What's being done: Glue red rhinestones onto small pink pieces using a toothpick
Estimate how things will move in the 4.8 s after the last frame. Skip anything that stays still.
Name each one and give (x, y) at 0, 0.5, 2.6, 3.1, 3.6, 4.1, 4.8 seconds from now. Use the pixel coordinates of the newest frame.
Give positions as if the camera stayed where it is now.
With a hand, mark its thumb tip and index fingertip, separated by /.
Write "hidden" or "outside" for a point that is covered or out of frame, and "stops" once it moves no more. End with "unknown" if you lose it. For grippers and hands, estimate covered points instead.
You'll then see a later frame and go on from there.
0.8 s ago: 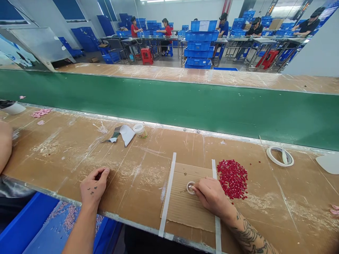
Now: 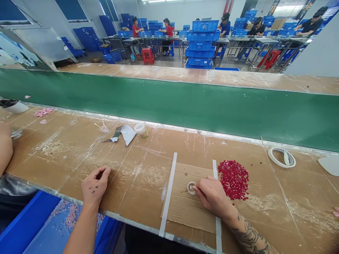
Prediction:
small pink piece: hidden hidden (128, 159) (176, 158) (183, 167) (181, 170) (182, 167)
left hand: (108, 169)/(107, 172) (108, 170)/(107, 172) (127, 157)/(124, 156) (179, 161)/(175, 159) (183, 166)/(184, 167) (184, 172)/(179, 170) (183, 167)/(184, 168)

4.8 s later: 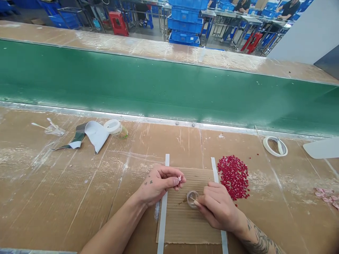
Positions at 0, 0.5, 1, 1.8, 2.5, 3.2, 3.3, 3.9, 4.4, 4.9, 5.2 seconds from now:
wooden toothpick: (195, 200) (196, 199) (209, 206) (206, 204) (206, 203) (195, 197) (193, 197) (196, 197) stops
small pink piece: (180, 179) (184, 182) (197, 200) (197, 201) (197, 200) (187, 185) (182, 179) (180, 174) (180, 176) (189, 195) (190, 197)
red rhinestone: hidden hidden hidden hidden hidden hidden hidden hidden hidden (204, 196) (192, 194)
left hand: (182, 181)/(182, 178) (184, 184)/(185, 186) (195, 196)/(199, 201) (196, 198)/(199, 203) (195, 197)/(200, 202) (185, 184)/(188, 188) (181, 178)/(184, 182) (178, 175)/(181, 179) (178, 176)/(180, 180) (190, 198)/(188, 200) (191, 203)/(189, 203)
right hand: (199, 199)/(201, 209) (204, 200)/(204, 209) (219, 206)/(222, 224) (216, 205)/(213, 212) (217, 204)/(214, 211) (201, 195)/(207, 205) (197, 195)/(204, 203) (225, 174)/(223, 178) (223, 172)/(224, 181) (206, 194)/(207, 199) (193, 195)/(194, 199)

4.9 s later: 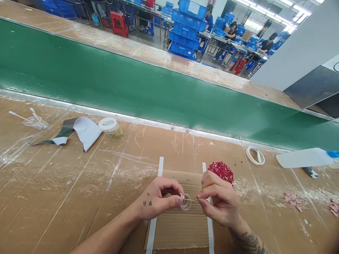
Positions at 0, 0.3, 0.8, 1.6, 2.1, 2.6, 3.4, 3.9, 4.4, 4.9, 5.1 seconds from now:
small pink piece: (183, 198) (183, 198) (183, 199) (183, 199) (183, 195) (184, 189) (184, 192) (184, 196) stops
red rhinestone: (197, 197) (186, 196) (185, 198) (183, 198) (183, 194) hidden hidden hidden hidden hidden hidden
left hand: (183, 200)/(181, 202) (185, 205)/(183, 205) (184, 205)/(182, 204) (184, 204)/(183, 205) (184, 201)/(182, 203) (183, 192)/(185, 194) (187, 197)/(183, 198) (188, 205)/(183, 204) (185, 202)/(182, 203) (185, 196)/(178, 202) (186, 195)/(177, 200)
right hand: (199, 196)/(200, 199) (187, 196)/(188, 200) (187, 198)/(185, 201) (187, 199)/(184, 202) (186, 196)/(183, 199) (188, 192)/(186, 191) (186, 190)/(183, 191) (187, 195)/(184, 198) (186, 196)/(183, 196) (187, 197)/(183, 200) (186, 197)/(182, 201)

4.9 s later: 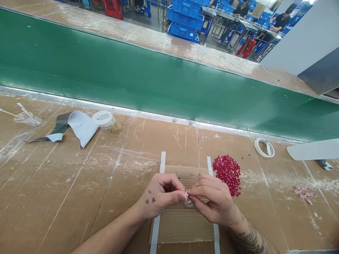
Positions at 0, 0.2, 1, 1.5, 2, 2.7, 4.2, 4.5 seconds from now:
left hand: (189, 196)/(182, 199) (190, 194)/(180, 198) (190, 190)/(181, 196) (191, 189)/(181, 195) (190, 201)/(182, 202) (191, 214)/(184, 207) unknown
right hand: (191, 195)/(187, 199) (190, 195)/(186, 199) (190, 192)/(186, 197) (190, 191)/(187, 198) (190, 194)/(184, 196) (190, 204)/(185, 199) (326, 198)/(332, 203) (311, 196)/(316, 199)

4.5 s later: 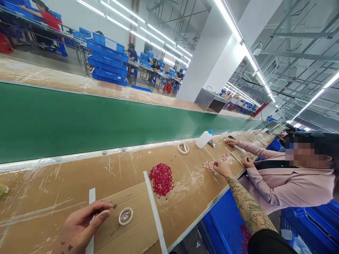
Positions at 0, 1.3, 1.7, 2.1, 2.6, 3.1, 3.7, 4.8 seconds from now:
wooden toothpick: (127, 215) (140, 210) (134, 229) (136, 235) (140, 233) (143, 232) (157, 220) (151, 216)
right hand: (211, 165)/(213, 165) (132, 209)/(135, 209) (127, 211)/(129, 218) (128, 213)/(129, 218) (129, 213)/(128, 221) (130, 216)/(129, 222) (143, 206)/(140, 212) (136, 207)/(134, 212)

